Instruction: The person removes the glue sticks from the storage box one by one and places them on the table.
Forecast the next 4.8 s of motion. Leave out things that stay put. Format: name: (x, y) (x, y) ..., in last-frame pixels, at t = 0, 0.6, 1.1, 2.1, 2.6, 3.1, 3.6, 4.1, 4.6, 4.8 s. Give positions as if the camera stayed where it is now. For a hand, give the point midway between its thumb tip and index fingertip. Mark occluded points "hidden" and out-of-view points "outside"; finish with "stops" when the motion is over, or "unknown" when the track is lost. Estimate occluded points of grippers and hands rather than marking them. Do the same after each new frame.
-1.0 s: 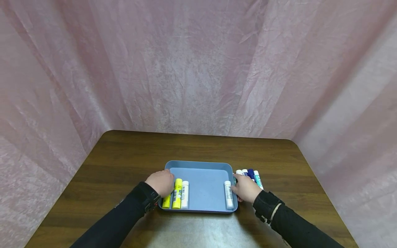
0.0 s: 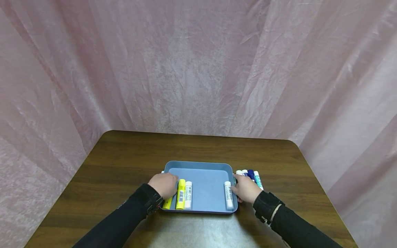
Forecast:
yellow glue stick: (169, 197) (169, 196) (169, 191) (169, 182) (168, 178) (167, 177) (163, 175) (160, 175) (156, 175) (155, 176)
left hand: (174, 186) (176, 185) (176, 181) (175, 172) (174, 168) (172, 166) (169, 164) (165, 164) (162, 165) (161, 165)

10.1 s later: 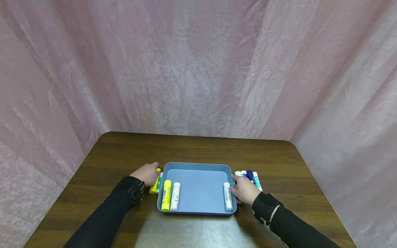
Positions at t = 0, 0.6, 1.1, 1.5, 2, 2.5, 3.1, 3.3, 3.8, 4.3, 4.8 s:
left hand: (157, 169) (157, 169) (156, 167) (162, 168) (170, 176) (171, 183) (171, 185) stops

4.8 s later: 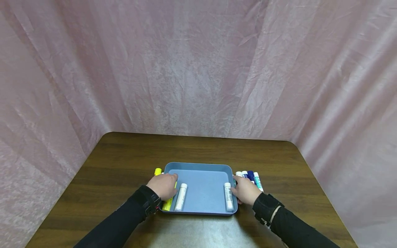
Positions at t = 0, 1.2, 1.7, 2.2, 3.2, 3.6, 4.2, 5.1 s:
yellow glue stick: (169, 196) (169, 189) (168, 184) (166, 180) (161, 176) (158, 174) (153, 174) (148, 176)
left hand: (175, 186) (175, 178) (174, 171) (171, 169) (166, 165) (163, 163) (158, 163) (153, 163)

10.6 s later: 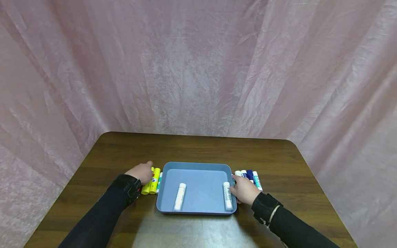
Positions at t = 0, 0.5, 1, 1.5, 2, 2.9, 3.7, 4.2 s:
left hand: (150, 170) (149, 170) (149, 170) (148, 168) (156, 162) (175, 171) (182, 186) (182, 190)

